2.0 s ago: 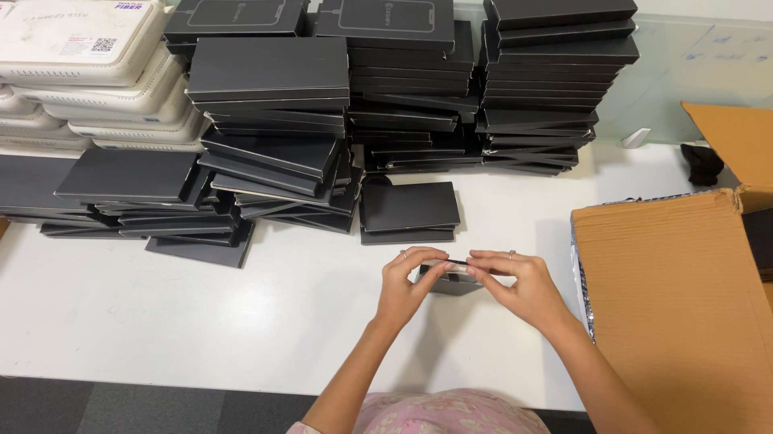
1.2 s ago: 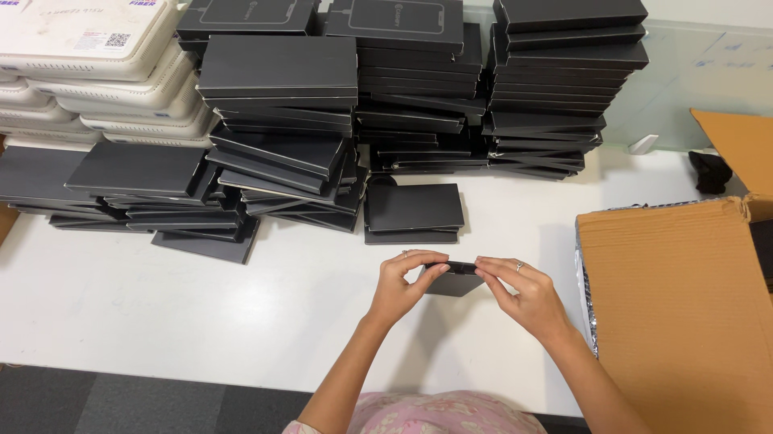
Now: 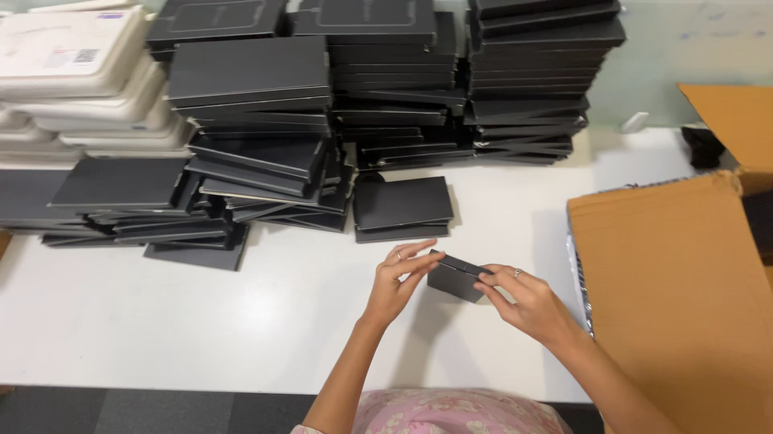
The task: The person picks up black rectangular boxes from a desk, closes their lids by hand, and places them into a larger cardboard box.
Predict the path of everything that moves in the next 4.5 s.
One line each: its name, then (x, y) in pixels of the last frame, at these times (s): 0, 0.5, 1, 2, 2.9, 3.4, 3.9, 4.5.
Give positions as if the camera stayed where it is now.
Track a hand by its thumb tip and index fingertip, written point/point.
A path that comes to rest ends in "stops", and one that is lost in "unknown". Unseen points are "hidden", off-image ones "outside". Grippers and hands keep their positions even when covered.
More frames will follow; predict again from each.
flat black box: (459, 277) (705, 231) outside (754, 221) (757, 230) stops
flat black box: (403, 203) (403, 203) (403, 203) (403, 203) (403, 203) (403, 205) (430, 230) (432, 269)
left hand: (433, 267)/(442, 252) (490, 248)/(498, 234) (506, 214)/(505, 204) (515, 236)/(515, 227) (370, 221)/(347, 213) (367, 212)/(352, 210) (387, 222)/(379, 222) (429, 269)/(431, 242)
right hand: (481, 286)/(487, 279) outside outside (771, 230)/outside (469, 216)/(481, 199) (445, 213)/(450, 211) (469, 264)/(473, 251) (453, 285)/(453, 250)

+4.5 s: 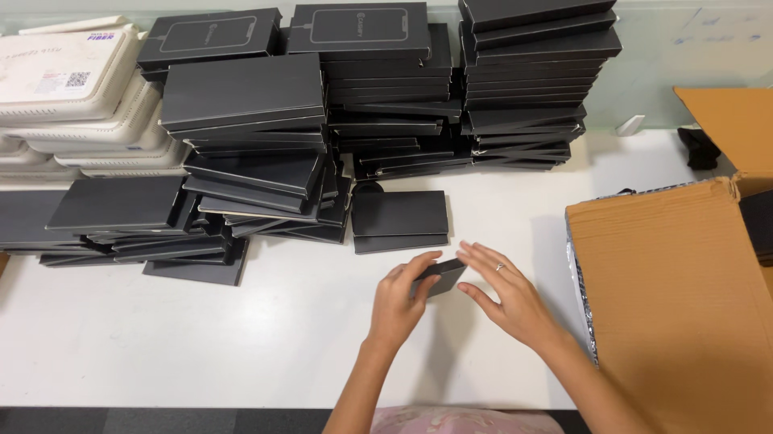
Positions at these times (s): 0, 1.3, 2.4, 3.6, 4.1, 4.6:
left hand: (436, 277)/(437, 250) (440, 295)/(437, 276) (437, 294)/(434, 266) (425, 295)/(429, 267) (423, 291)/(438, 268) (414, 282)/(431, 262)
right hand: (461, 291)/(460, 256) (458, 292)/(452, 275) (471, 290)/(455, 273) (469, 284)/(458, 265) (483, 272)/(478, 272) (478, 278)/(466, 263)

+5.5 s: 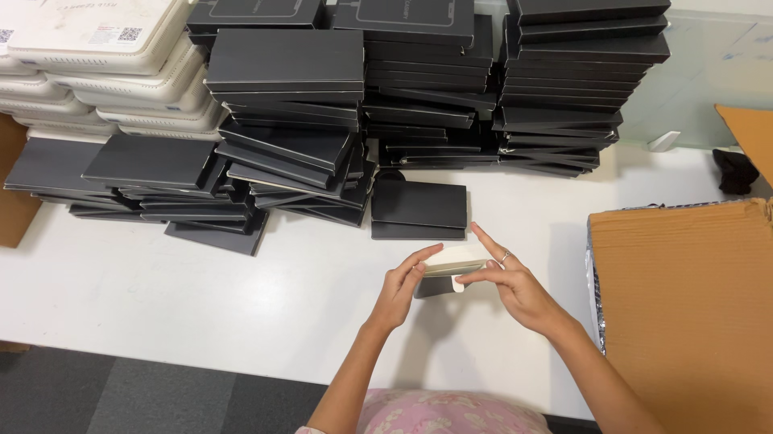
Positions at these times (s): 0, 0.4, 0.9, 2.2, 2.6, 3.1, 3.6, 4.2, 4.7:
flat black box: (449, 274) (448, 270) (457, 269) (450, 278) (452, 278) (453, 280) (450, 281) (597, 266) outside
left hand: (423, 261)/(440, 248) (415, 258)/(437, 244) (441, 262)/(442, 239) (436, 261)/(440, 255) (438, 265)/(442, 258) (438, 269)/(445, 263) (435, 273)/(442, 263) (460, 270)/(454, 247) (524, 239)/(519, 227)
right hand: (493, 272)/(458, 281) (491, 269)/(467, 259) (493, 265)/(491, 240) (483, 283)/(475, 268) (483, 274)/(474, 262) (481, 278)/(472, 268) (472, 291)/(475, 282) (655, 296)/(681, 290) outside

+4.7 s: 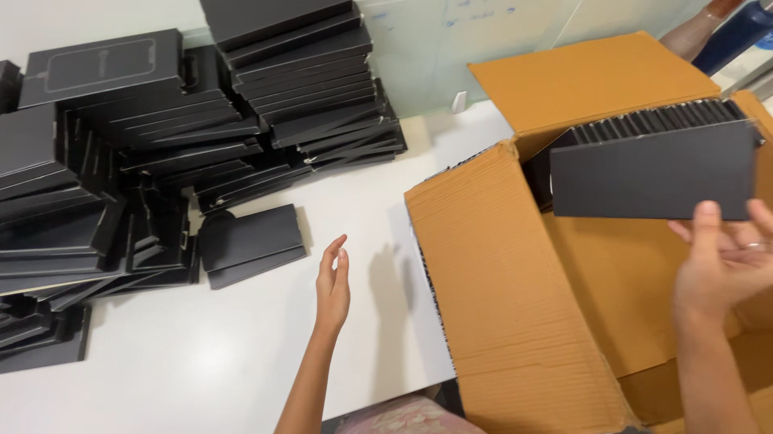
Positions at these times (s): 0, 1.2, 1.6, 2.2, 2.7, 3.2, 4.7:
flat black box: (652, 172) (558, 173) stops
flat black box: (251, 237) (251, 237) (251, 237) (251, 237) (264, 240) (289, 264) (267, 312)
left hand: (342, 252)/(345, 237) (330, 252)/(335, 241) (265, 265)/(263, 253) (233, 275)/(220, 272) (230, 265)/(226, 266) (241, 262)/(238, 261) (281, 315)/(280, 296)
right hand: (709, 211)/(754, 202) (577, 176)/(588, 166) (482, 184)/(480, 177) (320, 262)/(324, 241) (314, 246)/(327, 233) (348, 296)/(360, 271) (297, 300)/(297, 291)

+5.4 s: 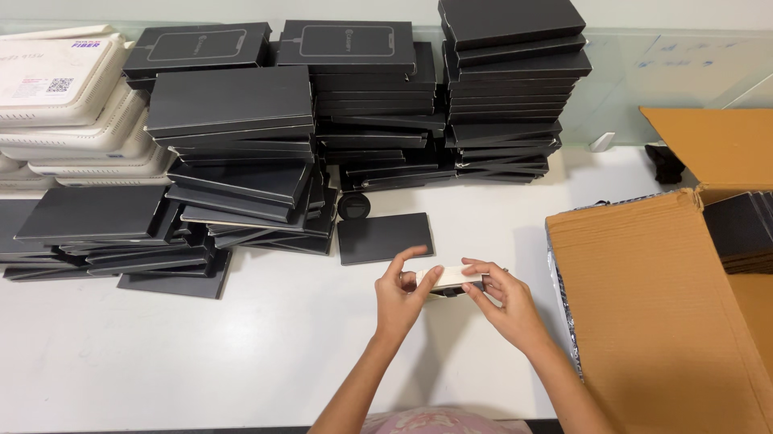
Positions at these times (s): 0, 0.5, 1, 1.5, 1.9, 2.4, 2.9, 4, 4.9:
left hand: (438, 271)/(425, 254) (441, 282)/(436, 259) (423, 291)/(433, 267) (422, 283)/(435, 264) (422, 276)/(433, 259) (420, 274)/(432, 258) (419, 274)/(430, 257) (413, 271)/(426, 256) (398, 276)/(426, 258)
right hand: (467, 288)/(467, 275) (470, 284)/(465, 258) (467, 290)/(466, 262) (485, 280)/(465, 258) (489, 272)/(462, 248) (492, 278)/(471, 275) (495, 283)/(457, 279) (490, 280)/(453, 284) (488, 268)/(466, 265)

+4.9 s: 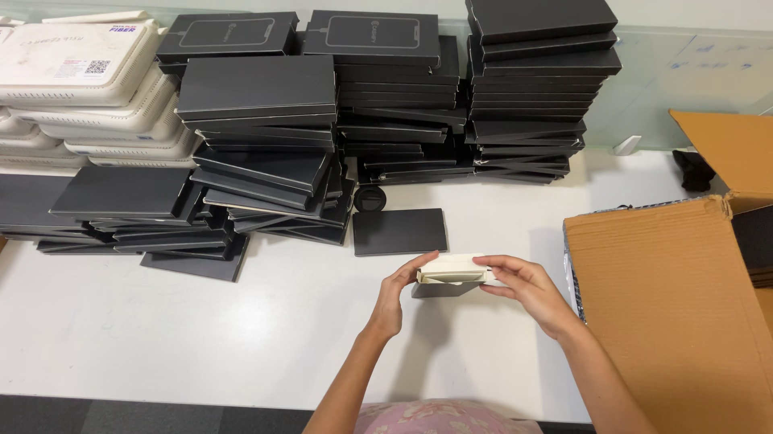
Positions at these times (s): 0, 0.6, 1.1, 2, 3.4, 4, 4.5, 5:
flat black box: (451, 276) (454, 278) (453, 276) (450, 279) (437, 288) stops
left hand: (406, 269)/(435, 253) (428, 271)/(436, 254) (451, 276)/(434, 252) (451, 278)/(436, 253) (425, 274)/(425, 266) (427, 274)/(428, 266) (426, 269)/(429, 262) (426, 268)/(426, 263)
right hand: (497, 267)/(475, 263) (490, 272)/(475, 260) (487, 274)/(476, 259) (449, 261)/(450, 253) (460, 288)/(458, 272) (464, 283)/(456, 273) (473, 280)/(460, 265) (472, 278)/(459, 265)

